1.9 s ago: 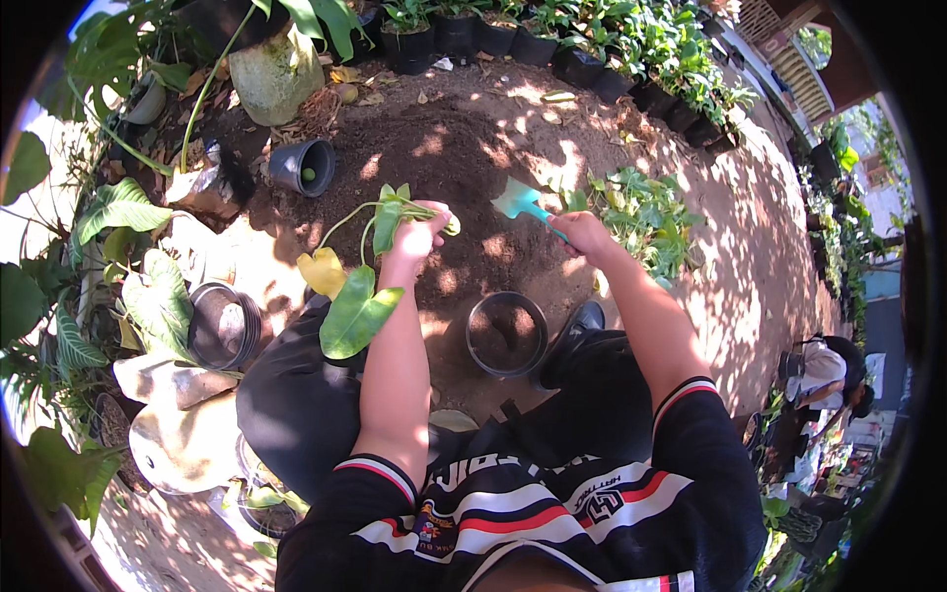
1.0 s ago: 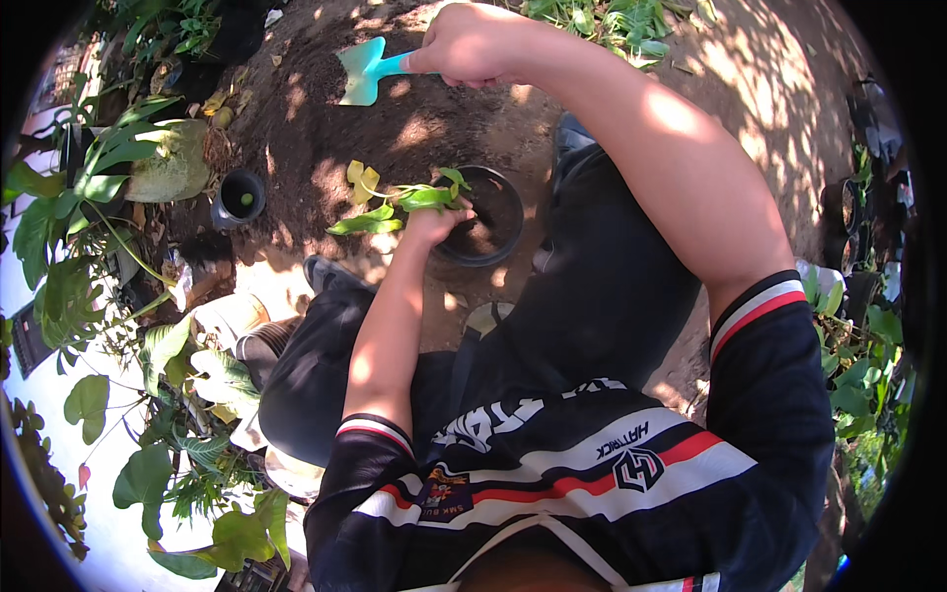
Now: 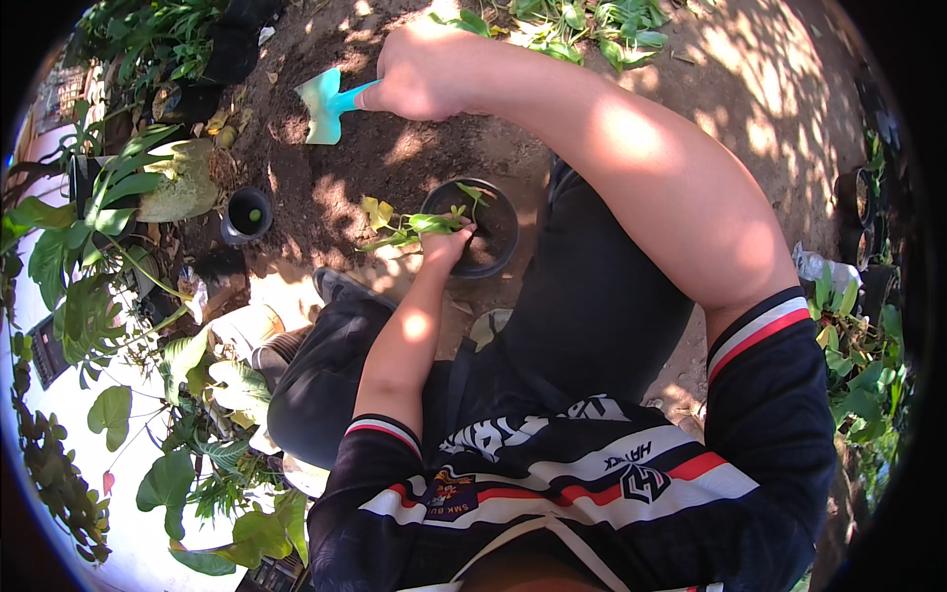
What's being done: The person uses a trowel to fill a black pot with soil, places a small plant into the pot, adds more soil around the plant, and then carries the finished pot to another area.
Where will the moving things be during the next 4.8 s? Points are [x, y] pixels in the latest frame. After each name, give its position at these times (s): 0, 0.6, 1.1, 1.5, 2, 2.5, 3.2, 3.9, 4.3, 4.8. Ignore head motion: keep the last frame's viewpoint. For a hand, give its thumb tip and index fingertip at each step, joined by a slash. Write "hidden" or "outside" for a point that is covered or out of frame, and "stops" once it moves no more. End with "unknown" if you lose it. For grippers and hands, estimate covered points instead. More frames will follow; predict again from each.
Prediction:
teal garden trowel: [333, 105] [350, 93] [337, 100] [343, 99] [345, 104] [351, 102] [360, 119] [359, 118] [375, 115] [446, 134]
small leafy plant with a yellow leaf: [422, 222] [434, 211] [434, 209] [434, 208] [444, 209] [441, 201] [434, 209] [443, 208] [438, 207] [442, 220]
right hand: [364, 98]/[418, 112] [374, 100]/[426, 94] [366, 105]/[412, 97] [373, 103]/[418, 97] [374, 108]/[420, 100] [392, 100]/[436, 99] [402, 109]/[433, 109] [400, 109]/[433, 107] [418, 103]/[454, 104] [486, 112]/[496, 116]

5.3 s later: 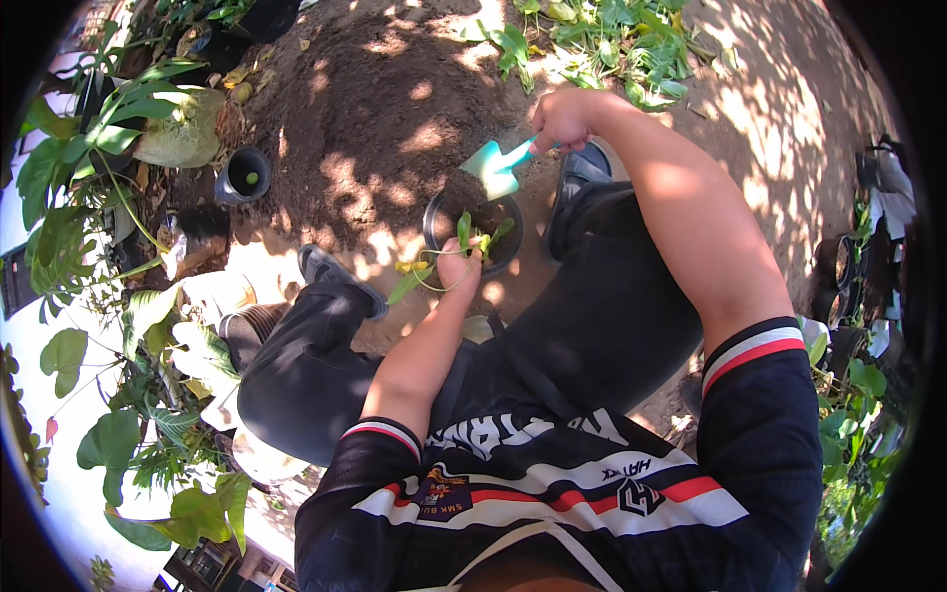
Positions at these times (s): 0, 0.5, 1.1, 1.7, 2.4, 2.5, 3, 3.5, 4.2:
teal garden trowel: [500, 164] [499, 180] [491, 198] [502, 170] [521, 189] [544, 166] [546, 169] [541, 168] [536, 217]
small leafy plant with a yellow leaf: [456, 246] [445, 238] [448, 237] [442, 219] [447, 216] stops
left hand: [475, 247]/[472, 242] [469, 239]/[467, 231] [470, 236]/[462, 231] [472, 227]/[465, 223] stops
right hand: [535, 151]/[547, 148] [532, 168]/[544, 160] [528, 183]/[521, 180] [554, 161]/[574, 169] [536, 205]/[541, 221] [545, 197]/[548, 212] [540, 202]/[544, 212] [539, 203]/[542, 221] [581, 261]/[584, 243]

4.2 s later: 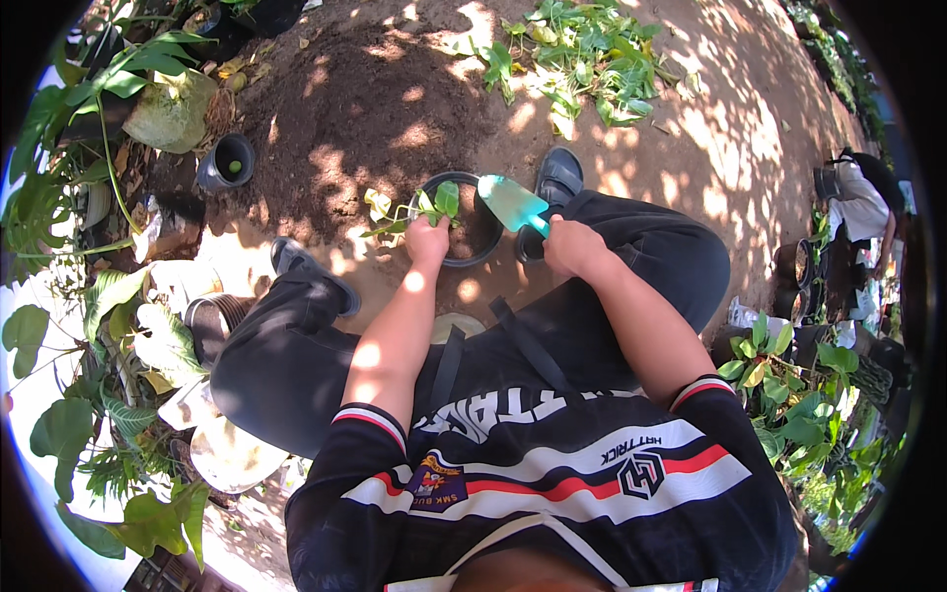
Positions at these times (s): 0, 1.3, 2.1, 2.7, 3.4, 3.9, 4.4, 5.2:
teal garden trowel: [516, 207] [492, 225] [481, 239] [482, 244] [494, 228] [490, 234] [537, 160] [519, 178]
left hand: [447, 218]/[439, 222] [451, 217]/[440, 222] [458, 216]/[448, 216] [462, 219]/[451, 220] [457, 215]/[446, 221] [453, 225]/[448, 217] [409, 226]/[401, 225] [413, 231]/[415, 232]
right hand: [559, 247]/[560, 233] [531, 264]/[537, 249] [512, 238]/[541, 237] [511, 244]/[542, 246] [523, 223]/[549, 208] [523, 232]/[549, 216] [550, 186]/[568, 197] [523, 203]/[535, 213]

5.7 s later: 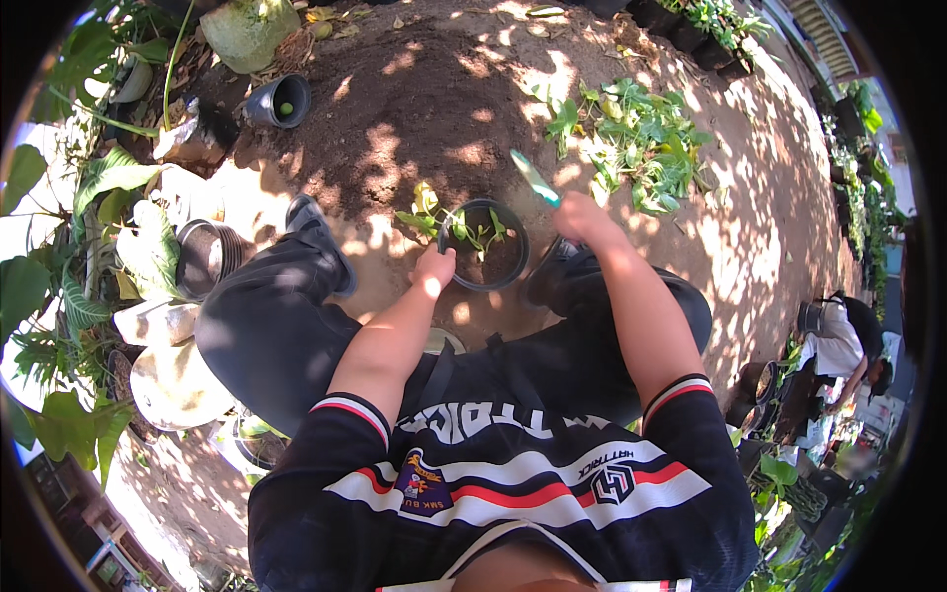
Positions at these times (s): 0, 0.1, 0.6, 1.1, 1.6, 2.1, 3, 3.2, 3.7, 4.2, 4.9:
teal garden trowel: [539, 181] [528, 153] [474, 126] [498, 87] [483, 96] [440, 81] [446, 131] [452, 137] [467, 143] [465, 156] [454, 147]
small leafy plant with a yellow leaf: [457, 223] [453, 226] [455, 222] [443, 184] [147, 223] [68, 469] [272, 507] [300, 504] [320, 487] [328, 475] [295, 494]
black plastic pot: [484, 244] [480, 245] [479, 244] [472, 214] [197, 242] [91, 485] [289, 499] [315, 493] [313, 466] [318, 455] [299, 486]
left hand: [445, 251]/[436, 249] [442, 260]/[438, 256] [451, 270]/[445, 245] [440, 243]/[436, 222] [246, 253]/[262, 223] [126, 459]/[133, 446] [334, 502]/[317, 493] [358, 494]/[343, 488] [356, 450]/[350, 454] [360, 447]/[353, 447] [316, 389]/[315, 392]
right hand: [552, 217]/[561, 227] [549, 187]/[561, 196] [527, 157]/[537, 149] [540, 122]/[551, 115] [500, 108]/[514, 118] [469, 97]/[475, 102] [454, 137]/[469, 141] [460, 141]/[473, 146] [476, 142]/[485, 153] [470, 153]/[480, 163] [466, 154]/[476, 165]

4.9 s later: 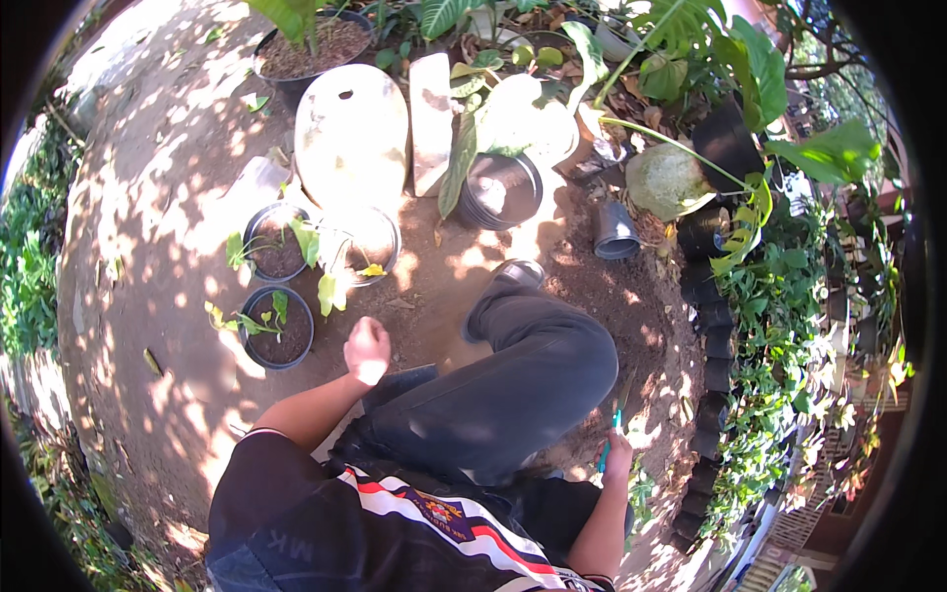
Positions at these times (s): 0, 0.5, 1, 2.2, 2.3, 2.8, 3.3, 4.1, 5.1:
teal garden trowel: [617, 419] [616, 422] [629, 425] [656, 433] [642, 447] [647, 430] [664, 416] [647, 423] [586, 423]
black plastic pot: [500, 188] [500, 188] [540, 163] [701, 379] [700, 376] [694, 367] [701, 327] [680, 369] [716, 311]
left hand: [380, 326]/[373, 323] [477, 207]/[470, 217] [502, 167]/[498, 178] [673, 367]/[672, 378] [672, 368]/[672, 378] [671, 360]/[671, 368] [679, 328]/[676, 331] [675, 338]/[695, 326] [675, 314]/[693, 303]
right hand: [615, 430]/[606, 436] [608, 444]/[600, 454] [620, 444]/[609, 451] [650, 443]/[643, 439] [643, 444]/[638, 438] [643, 430]/[636, 427] [652, 437]/[643, 430] [632, 458]/[636, 458] [588, 460]/[587, 460]

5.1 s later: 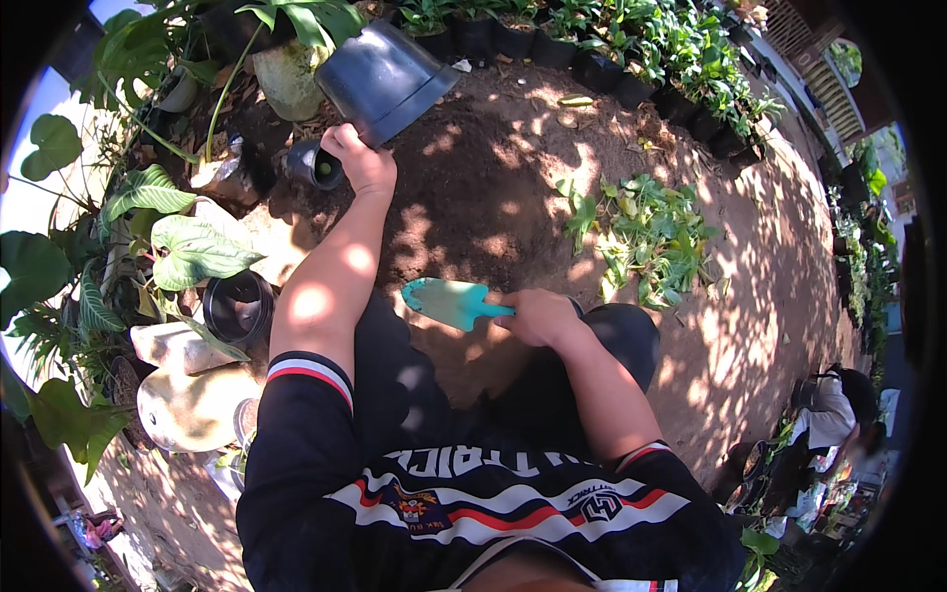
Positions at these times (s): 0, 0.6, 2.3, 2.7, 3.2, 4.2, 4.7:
teal garden trowel: [456, 303] [464, 297] [410, 319] [402, 309] [371, 276] [343, 178] [449, 287]
black plastic pot: [383, 81] [426, 75] [210, 212] [207, 214] [223, 199] [327, 193] [260, 210]
left hand: [372, 143]/[351, 125] [389, 133]/[375, 112] [207, 249]/[224, 240] [189, 261]/[210, 239] [216, 249]/[233, 235] [309, 226]/[323, 212] [253, 250]/[264, 241]
right hand: [503, 319]/[512, 311] [510, 313]/[518, 307] [436, 335]/[451, 333] [421, 319]/[433, 315] [392, 288]/[407, 291] [395, 165]/[411, 146] [481, 305]/[502, 302]

